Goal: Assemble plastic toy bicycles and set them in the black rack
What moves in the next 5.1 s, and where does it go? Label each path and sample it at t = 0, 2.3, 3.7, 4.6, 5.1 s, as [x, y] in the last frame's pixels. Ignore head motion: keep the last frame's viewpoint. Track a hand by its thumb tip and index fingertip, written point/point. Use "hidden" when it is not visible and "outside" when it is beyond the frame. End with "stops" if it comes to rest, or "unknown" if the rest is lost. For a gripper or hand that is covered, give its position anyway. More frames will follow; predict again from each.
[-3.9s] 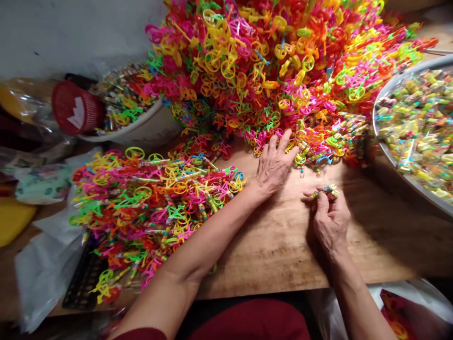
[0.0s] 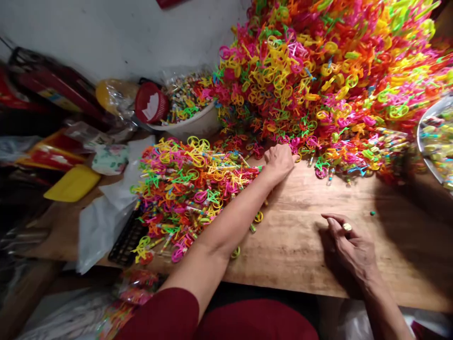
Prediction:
orange toy bicycle with red and yellow wheels: hidden [305, 175] [324, 218] [321, 226] [322, 236]
small clear candy tube: [347, 228] [381, 259] [332, 221] [326, 225] [326, 235]
left hand: [300, 156]/[288, 155] [304, 164]/[298, 173] [321, 218]/[324, 219] [325, 225]/[323, 229] [332, 231]/[322, 241]
right hand: [328, 222]/[322, 219] [363, 262]/[358, 249] [340, 231]/[331, 220] [334, 233]/[326, 226] [334, 245]/[324, 236]

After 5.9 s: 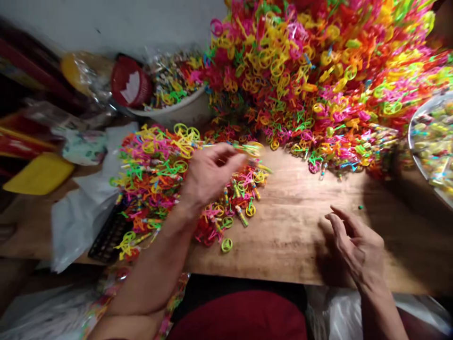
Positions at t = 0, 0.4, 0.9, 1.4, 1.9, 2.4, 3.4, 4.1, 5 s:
orange toy bicycle with yellow wheels: hidden hidden hidden hidden hidden hidden [324, 205] [310, 208] [311, 225]
small clear candy tube: [323, 171] [329, 183] [340, 201] [338, 218] [336, 223] [340, 210] [345, 210] [320, 212] [316, 224]
left hand: [250, 160]/[247, 167] [200, 127]/[198, 129] [273, 146]/[278, 146] [288, 183]/[294, 171] [301, 191]/[308, 192] [318, 151]/[305, 149] [323, 211]/[318, 213] [312, 208]/[311, 209] [318, 227]/[313, 229]
right hand: [330, 221]/[328, 210] [320, 170]/[327, 171] [335, 212]/[337, 208] [342, 230]/[338, 225] [330, 225]/[330, 221] [336, 217]/[337, 210] [332, 211]/[330, 210] [323, 213]/[320, 212] [321, 231]/[319, 228]

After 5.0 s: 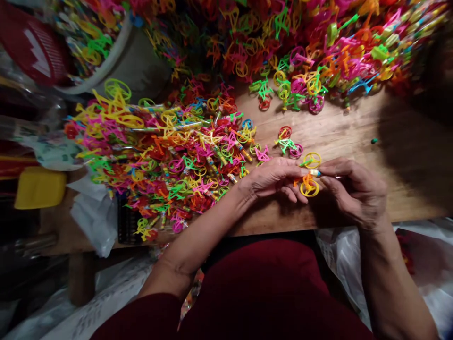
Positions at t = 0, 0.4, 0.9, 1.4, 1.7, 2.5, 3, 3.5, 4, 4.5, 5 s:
orange toy bicycle with yellow wheels: [309, 176] [309, 186] [144, 101] hidden hidden hidden hidden hidden hidden hidden hidden
green toy bicycle with red and pink wheels: [288, 144] [288, 144] [288, 144] [302, 142] [291, 134] [294, 146] [300, 156] [304, 162] [309, 174] [310, 177] [301, 176]
small clear candy tube: [315, 173] [312, 184] hidden hidden hidden hidden hidden hidden hidden hidden hidden
small clear candy tube: hidden hidden hidden hidden [350, 107] [304, 147] [311, 153] [314, 161] [319, 173] [321, 177] [309, 175]
left hand: [317, 176]/[311, 179] [322, 186]/[308, 185] [154, 110]/[149, 112] [309, 144]/[301, 148] [288, 136]/[290, 137] [288, 145]/[293, 147] [301, 152]/[303, 157] [305, 158]/[307, 164] [309, 171]/[310, 176] [310, 174]/[308, 181] [306, 173]/[301, 180]
right hand: [321, 179]/[318, 177] [316, 193]/[311, 192] [296, 158]/[301, 147] [300, 164]/[301, 152] [345, 111]/[347, 112] [311, 159]/[303, 149] [317, 158]/[314, 151] [318, 166]/[315, 161] [320, 180]/[316, 174] [324, 183]/[316, 180] [315, 183]/[307, 176]

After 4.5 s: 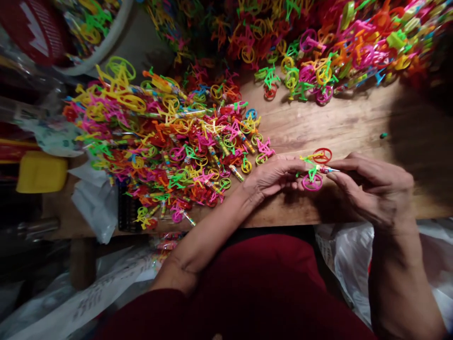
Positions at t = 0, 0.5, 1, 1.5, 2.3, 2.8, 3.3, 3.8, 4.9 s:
green toy bicycle with red and pink wheels: [315, 170] [305, 169] [178, 101] hidden hidden hidden hidden hidden hidden
green toy bicycle with red and lime wheels: [268, 80] [268, 80] [268, 80] [267, 76] [266, 68] [283, 139] [273, 175] [273, 182] [282, 196]
small clear candy tube: [326, 170] [314, 168] hidden hidden hidden hidden hidden hidden hidden
small clear candy tube: hidden hidden hidden hidden hidden hidden hidden [287, 181] [287, 193]
left hand: [314, 168]/[312, 174] [311, 165]/[305, 172] [176, 103]/[178, 108] [267, 82]/[273, 72] [273, 73]/[259, 77] [286, 140]/[289, 136] [280, 174]/[281, 175] [278, 181]/[285, 181] [287, 195]/[288, 194]
right hand: [329, 177]/[321, 173] [319, 176]/[312, 168] [304, 161]/[299, 157] [301, 155]/[295, 157] outside unknown

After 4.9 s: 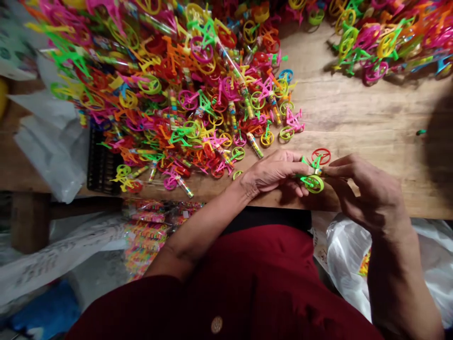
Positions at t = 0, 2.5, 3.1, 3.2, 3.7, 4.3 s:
green toy bicycle with red and lime wheels: [315, 171] outside stops
green toy bicycle with yellow and pink wheels: hidden [352, 95] [351, 120] [350, 120] [350, 131] [360, 144]
small clear candy tube: hidden outside [378, 118] [362, 120] [359, 129] [370, 142]
left hand: [318, 172]/[318, 172] [370, 85]/[357, 74] [355, 117]/[358, 122] [359, 119]/[360, 124] [365, 129]/[361, 136] [379, 146]/[370, 148]
right hand: [327, 182]/[320, 176] outside [382, 122]/[373, 117] [376, 126]/[367, 119] [369, 134]/[359, 130] [374, 152]/[373, 146]

